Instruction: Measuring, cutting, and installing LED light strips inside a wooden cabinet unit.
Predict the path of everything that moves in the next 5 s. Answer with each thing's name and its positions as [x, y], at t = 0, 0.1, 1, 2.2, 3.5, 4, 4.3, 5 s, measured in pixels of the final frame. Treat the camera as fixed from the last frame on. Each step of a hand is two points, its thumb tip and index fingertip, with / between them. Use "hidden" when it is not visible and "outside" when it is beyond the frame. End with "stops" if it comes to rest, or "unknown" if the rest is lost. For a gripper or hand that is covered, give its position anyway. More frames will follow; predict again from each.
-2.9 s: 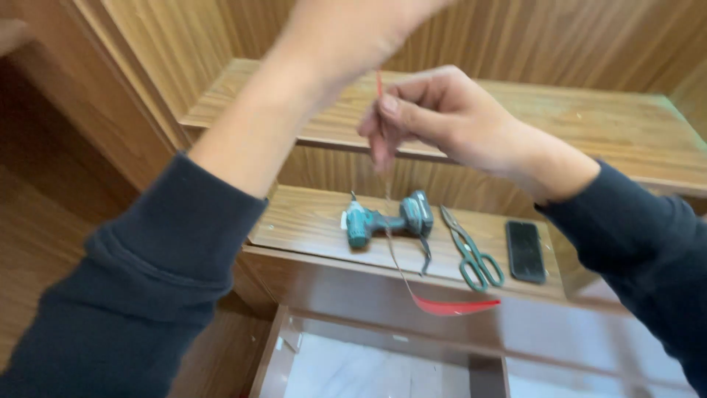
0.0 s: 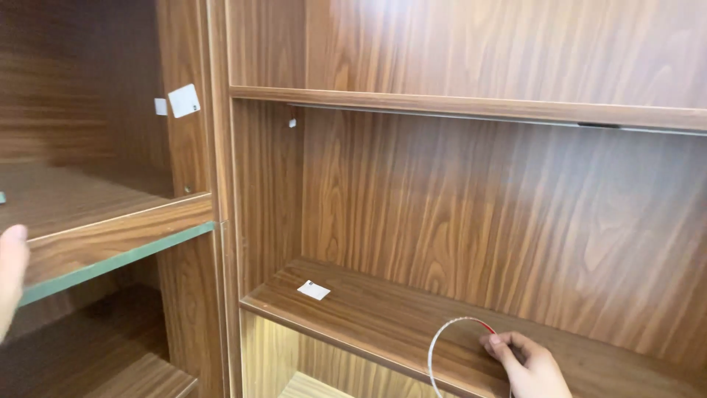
LED strip with red adhesive backing: [439, 334] [432, 337] [428, 348] [418, 242] [391, 325] [305, 261] [279, 234] [279, 237]
right hand: [496, 340]/[488, 346] [486, 338]/[477, 343] [488, 333]/[477, 343] [432, 250]/[420, 256] [391, 278]/[381, 267] [329, 153]/[315, 160] [309, 118]/[299, 122] [300, 123]/[299, 119]

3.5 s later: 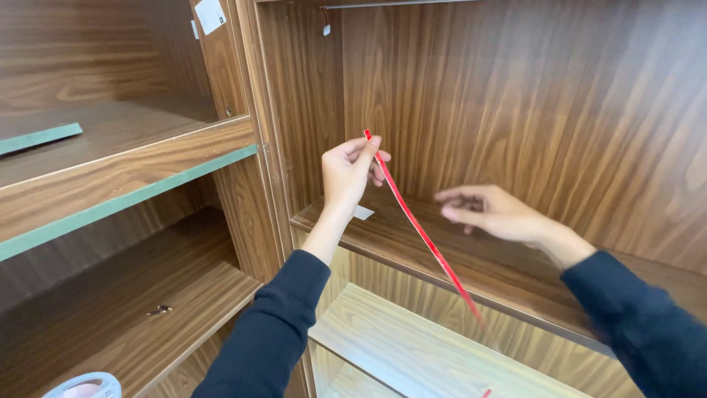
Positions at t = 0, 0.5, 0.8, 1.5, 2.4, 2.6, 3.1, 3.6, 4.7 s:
LED strip with red adhesive backing: [444, 265] [348, 196] [319, 167] [320, 170] [313, 166] [312, 166] [310, 162] [306, 161] [324, 175]
left hand: [377, 138]/[387, 152] [332, 56]/[320, 54] [318, 24]/[315, 11] [308, 29]/[325, 29] [308, 30]/[321, 33] [305, 32]/[325, 32] [316, 31]/[320, 27] [318, 26]/[314, 24] [316, 33]/[327, 39]
right hand: [446, 214]/[434, 201] [369, 65]/[353, 77] [342, 22]/[331, 29] [333, 30]/[332, 26] [331, 27]/[325, 29] [332, 28]/[326, 31] [333, 30]/[327, 35] [331, 25]/[334, 38] [331, 26]/[321, 24]

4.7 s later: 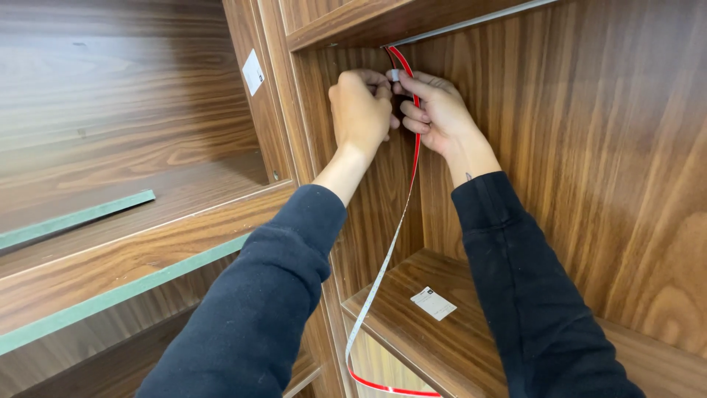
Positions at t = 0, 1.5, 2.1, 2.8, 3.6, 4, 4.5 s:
small white connector on red-black wire: [395, 75] [393, 73] [399, 65] [399, 65] [400, 62] stops
left hand: [378, 86]/[393, 90] [378, 82]/[391, 79] [406, 65]/[408, 82] [401, 71]/[407, 76] [406, 62]/[404, 78] [405, 66]/[397, 70] [396, 64]/[400, 67]
right hand: [400, 75]/[389, 74] [399, 76]/[390, 68] [405, 66]/[397, 60] [403, 64]/[400, 58] [407, 63]/[401, 56] [408, 67]/[400, 57] [402, 56]/[399, 52]

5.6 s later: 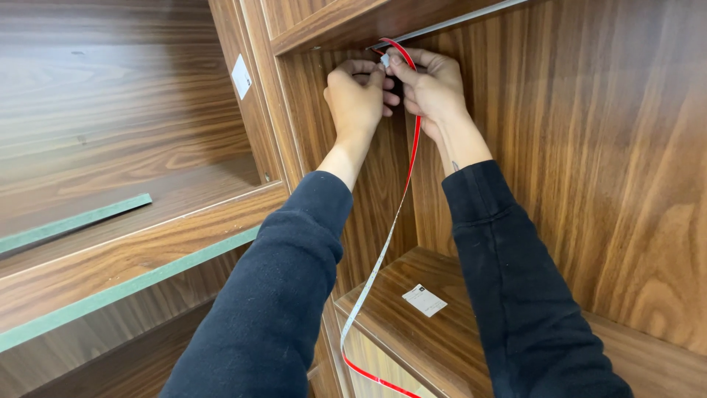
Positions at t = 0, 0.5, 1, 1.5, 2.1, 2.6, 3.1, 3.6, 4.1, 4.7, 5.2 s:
LED strip with red adhesive backing: [384, 248] [387, 251] [395, 251] [390, 252] [397, 249] [398, 250] [397, 251] [386, 253] [402, 258] [413, 257] [427, 261]
small white connector on red-black wire: [386, 61] [382, 66] [385, 68] [387, 62] [381, 67] [377, 76] [382, 73] [383, 74] [380, 79] [376, 84] hidden
left hand: [380, 67]/[382, 71] [377, 74]/[384, 77] [386, 71]/[395, 87] [393, 63]/[387, 75] [371, 77]/[378, 69] [372, 90]/[385, 79] [371, 89]/[389, 76] [371, 78]/[387, 81] [375, 78]/[376, 82] [366, 80]/[375, 81] [362, 66]/[372, 68]
right hand: [389, 55]/[387, 53] [386, 64]/[384, 63] [391, 65]/[388, 76] [401, 63]/[392, 73] [387, 63]/[389, 70] [381, 74]/[381, 78] [382, 70]/[390, 67] [381, 72]/[393, 57] [373, 89]/[370, 68] [402, 69]/[400, 86] [378, 66]/[387, 90]

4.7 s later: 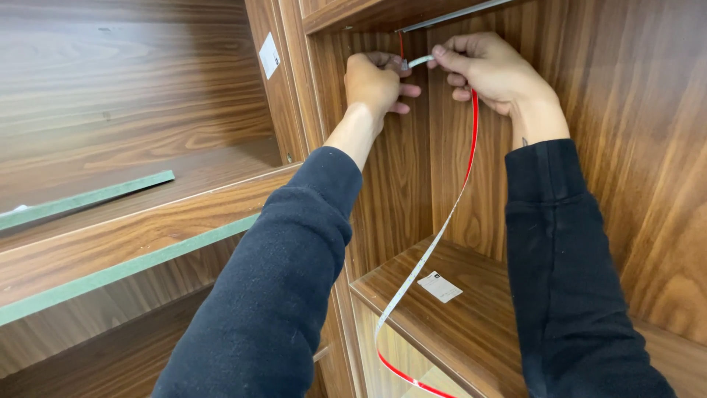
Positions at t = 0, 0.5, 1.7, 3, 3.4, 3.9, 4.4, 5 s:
LED strip with red adhesive backing: [433, 243] [447, 248] [394, 244] [381, 250] [376, 255] [380, 251] [381, 254] [390, 245]
small white connector on red-black wire: [404, 65] hidden [410, 48] [407, 53] [404, 50] [397, 46] [404, 42] [402, 41]
left hand: [395, 61]/[403, 63] [392, 46]/[401, 49] [371, 32]/[330, 12] [353, 33]/outside [354, 35]/[329, 8] [354, 35]/[332, 4] [355, 34]/[331, 9] [351, 33]/outside
right hand: [433, 50]/[430, 68] [409, 46]/[415, 72] [399, 45]/[396, 43] [399, 48]/[394, 51] [396, 49]/[391, 44] [394, 41]/[389, 36] [398, 42]/[394, 36] [389, 37]/[399, 52]

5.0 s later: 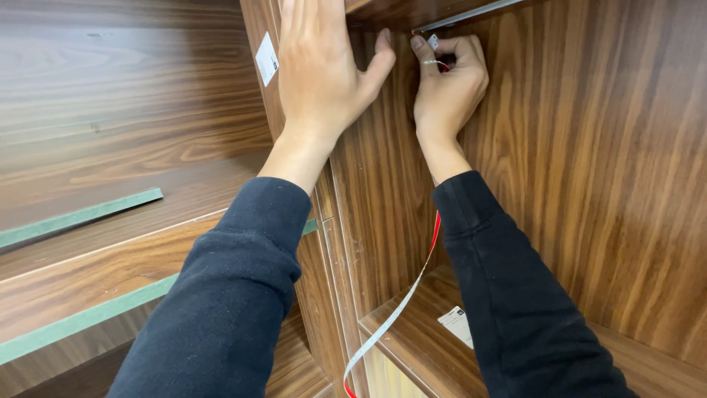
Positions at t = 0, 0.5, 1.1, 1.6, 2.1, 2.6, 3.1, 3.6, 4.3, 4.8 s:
small white connector on red-black wire: [433, 42] [444, 50] [446, 53] [449, 52] [439, 48] [432, 44] hidden hidden [435, 51] [435, 48]
left hand: [378, 30]/outside [378, 28]/outside [382, 25]/outside [380, 26]/outside [378, 27]/[359, 4] [376, 27]/outside [377, 27]/outside [379, 24]/outside [380, 26]/outside [378, 26]/outside
right hand: [418, 37]/[429, 54] [429, 54]/[438, 63] [424, 40]/[424, 34] [432, 39]/[425, 35] [423, 35]/[420, 32] [419, 33]/[416, 30] [421, 39]/[415, 36] [422, 36]/[416, 38] [427, 43]/[418, 41] [420, 33]/[417, 34]

